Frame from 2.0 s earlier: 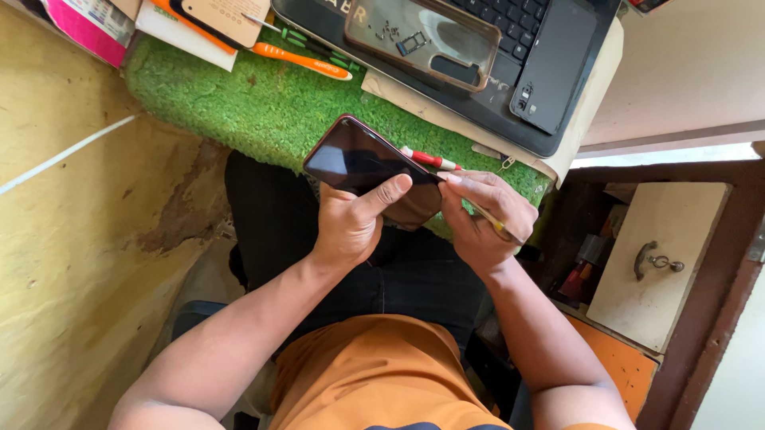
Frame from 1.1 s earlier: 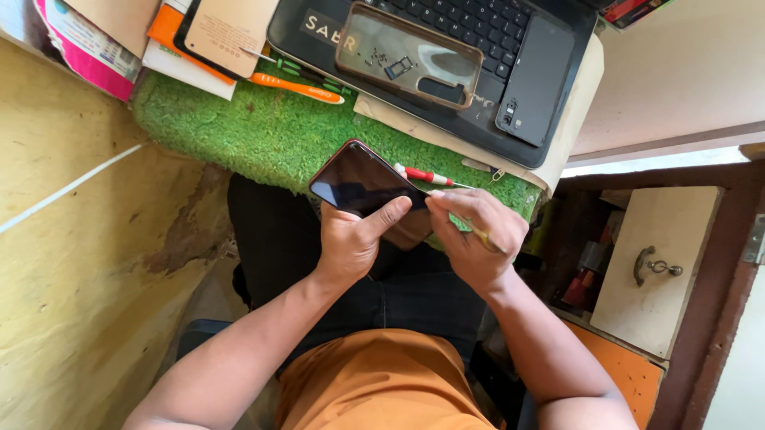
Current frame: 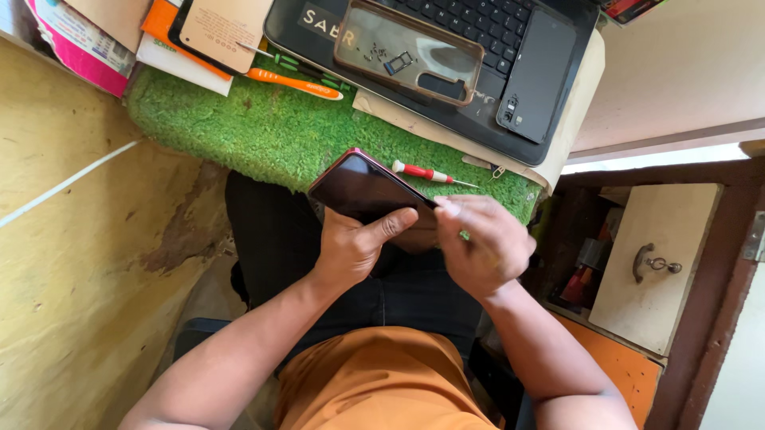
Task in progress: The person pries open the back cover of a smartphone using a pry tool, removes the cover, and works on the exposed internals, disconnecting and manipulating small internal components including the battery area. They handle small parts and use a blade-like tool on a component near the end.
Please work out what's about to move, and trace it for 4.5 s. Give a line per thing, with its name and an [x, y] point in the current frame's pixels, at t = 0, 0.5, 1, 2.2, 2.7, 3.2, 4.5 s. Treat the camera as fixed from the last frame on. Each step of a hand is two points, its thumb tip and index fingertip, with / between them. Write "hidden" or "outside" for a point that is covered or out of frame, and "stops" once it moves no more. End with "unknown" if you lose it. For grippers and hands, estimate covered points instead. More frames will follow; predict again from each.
smartphone: [371, 197] [373, 200] [391, 205] [416, 224] [419, 224] [429, 235] [424, 240]
flat metal pry tool: [466, 235] [490, 243] [485, 221] [493, 246] [509, 222] [535, 181] [507, 210]
red phone frame: [378, 186] [381, 190] [396, 198] [414, 215] [417, 214] [428, 224] [427, 226]
left hand: [410, 216]/[401, 194] [412, 219]/[404, 196] [429, 227]/[420, 201] [443, 253]/[443, 223] [437, 249]/[433, 235] [448, 269]/[442, 242] [448, 275]/[453, 230]
right hand: [443, 203]/[450, 200] [445, 216]/[458, 209] [442, 201]/[454, 188] [455, 197]/[467, 195] [466, 195]/[476, 190] [490, 175]/[493, 169] [464, 223]/[464, 215]

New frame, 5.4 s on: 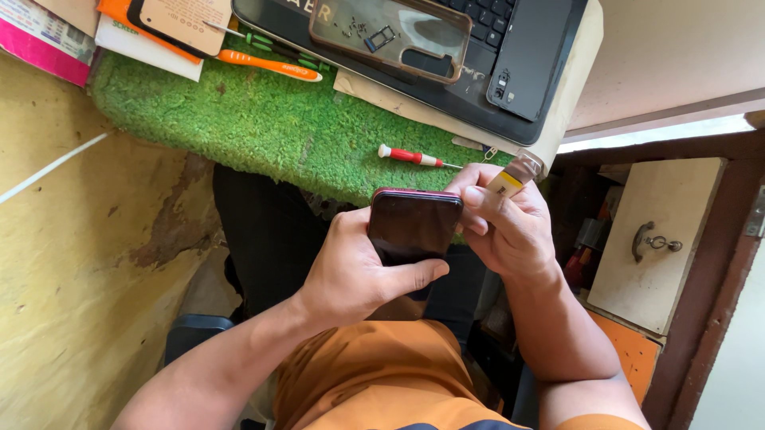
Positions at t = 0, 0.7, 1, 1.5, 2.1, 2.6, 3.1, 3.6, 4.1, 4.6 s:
smartphone: [412, 234] [401, 230] [402, 235] [414, 215] [419, 176] [392, 159] [385, 150] [383, 146] [403, 153] [411, 156]
flat metal pry tool: [508, 182] [483, 195] [483, 199] [498, 213] [528, 171] [488, 198] [475, 235] [468, 227] [479, 162] [480, 138]
red phone frame: [416, 217] [409, 215] [412, 216] [433, 195] [440, 166] [397, 150] [391, 140] [391, 143] [428, 152] [438, 159]
left hand: [440, 273]/[441, 235] [425, 279]/[421, 216] [420, 285]/[423, 217] [447, 263]/[391, 158] [431, 200]/[451, 143] [421, 186]/[447, 169] [428, 201]/[325, 110] [428, 197]/[325, 89] [434, 220]/[369, 76] [427, 228]/[387, 90]
right hand: [475, 194]/[457, 199] [449, 229]/[441, 213] [449, 236]/[444, 224] [459, 216]/[462, 213] [472, 167]/[457, 128] [473, 178]/[459, 159] [457, 193]/[454, 175] [453, 190]/[451, 174] [436, 171]/[426, 130] [446, 150]/[442, 94]

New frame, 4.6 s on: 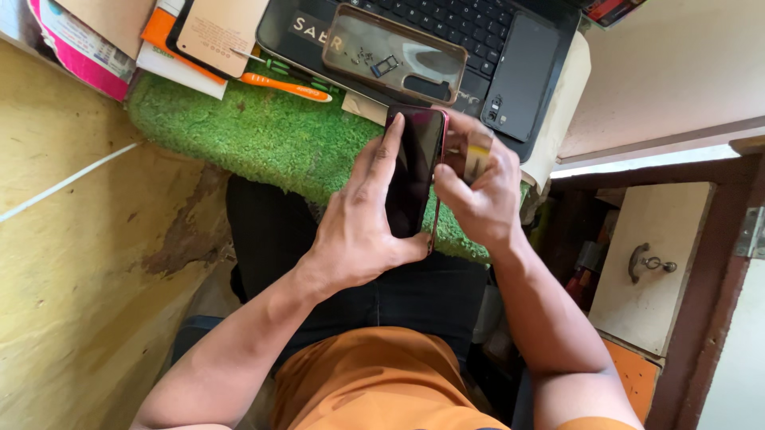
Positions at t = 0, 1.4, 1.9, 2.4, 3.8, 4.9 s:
smartphone: [412, 173] [394, 179] [383, 178] stops
flat metal pry tool: [477, 158] [491, 94] [509, 104] [517, 115] [563, 11] [443, 189]
red phone frame: [438, 177] [437, 181] [467, 193] [478, 206] [525, 88] [509, 82]
black motherboard cover: hidden hidden [409, 132] [405, 134] [406, 141] [388, 135]
left hand: [426, 242]/[391, 112] [386, 241]/[396, 121] [338, 216]/[387, 131] [320, 222]/[376, 132] [348, 225]/[375, 130] [339, 169]/[388, 136]
right hand: [446, 169]/[442, 117] [460, 100]/[439, 103] [482, 109]/[464, 113] [491, 113]/[477, 118] [538, 6]/outside [450, 206]/[435, 169]

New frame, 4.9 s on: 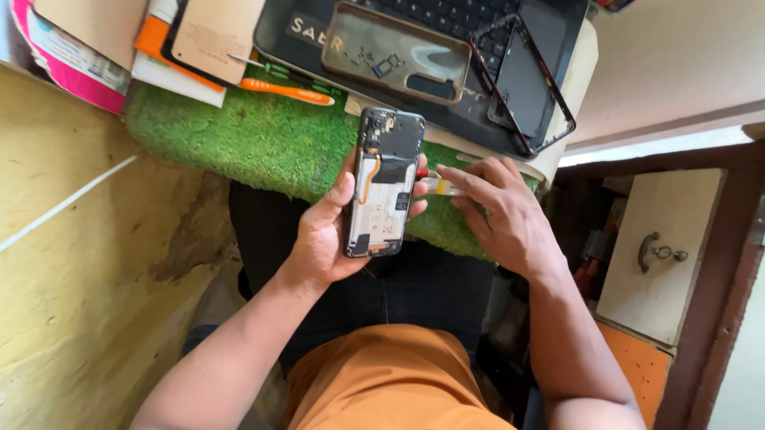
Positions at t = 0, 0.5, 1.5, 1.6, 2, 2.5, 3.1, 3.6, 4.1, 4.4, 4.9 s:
smartphone: [385, 183] [391, 192] [402, 217] [398, 216] [337, 179] [358, 191] [313, 166] [350, 175] [367, 170] stops
flat metal pry tool: [449, 188] [453, 182] [453, 182] [453, 182] [453, 182] [453, 182] [453, 182] [442, 162] [475, 164] [499, 167] [482, 179]
black motherboard cover: [392, 135] [392, 142] [450, 148] [468, 137] [510, 127] [455, 76] [441, 79] stops
left hand: [344, 173]/[392, 135] [359, 190]/[373, 127] [370, 210]/[400, 146] [366, 208]/[395, 143] [304, 186]/[305, 97] [335, 203]/[324, 106] [306, 196]/[272, 93] [355, 214]/[303, 122] [362, 207]/[317, 120] [362, 209]/[321, 131] [411, 226]/[420, 166]
right hand: [456, 203]/[440, 166] [438, 195]/[444, 159] [471, 157]/[474, 149] [496, 146]/[498, 139] [540, 121]/[553, 97] [480, 66]/[482, 55] [457, 185]/[457, 167] [435, 168]/[441, 147] [480, 169]/[482, 162] [506, 166]/[531, 149] [472, 185]/[484, 167]

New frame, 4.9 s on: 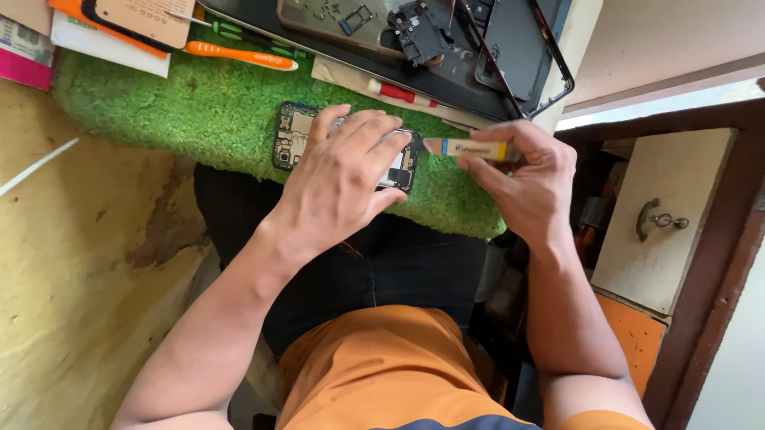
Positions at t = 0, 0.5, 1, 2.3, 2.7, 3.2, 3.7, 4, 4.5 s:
flat metal pry tool: [471, 148] [449, 168] [444, 168] [453, 139] [457, 160] [581, 100] [592, 83] [577, 33] outside
red phone frame: [516, 48] [516, 48] [516, 48] [516, 48] [516, 48] [516, 48] [529, 34] [512, 14] outside
right hand: [462, 155]/[475, 134] [461, 178]/[439, 153] [447, 179]/[435, 155] [451, 148]/[443, 126] [454, 172]/[450, 140] [502, 116]/[587, 61] [530, 103]/[589, 58] [514, 69]/[566, 3] [559, 1]/[628, 1]

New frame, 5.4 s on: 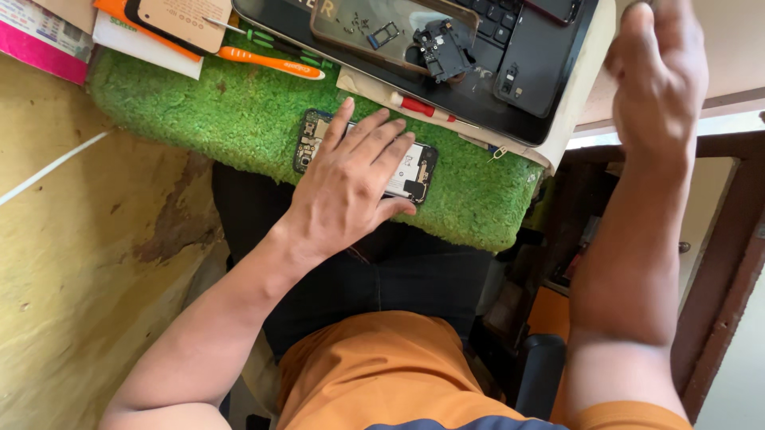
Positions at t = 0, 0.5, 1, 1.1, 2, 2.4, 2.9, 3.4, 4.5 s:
flat metal pry tool: [529, 103] [468, 153] [476, 126] [448, 135] [441, 137] stops
left hand: [411, 213]/[406, 135] [402, 214]/[409, 140] [404, 212]/[415, 142] [402, 211]/[414, 142] [416, 218]/[431, 146] [402, 218]/[413, 148] [403, 213]/[406, 181] [411, 206]/[409, 192] [463, 204]/[443, 133]
right hand: [624, 16]/[613, 15] [481, 161]/[463, 131] [479, 142]/[484, 106] [447, 154]/[454, 115] [487, 165]/[492, 150] [485, 160]/[490, 150] [486, 162]/[495, 151] [494, 163]/[504, 151] [506, 169]/[513, 157]

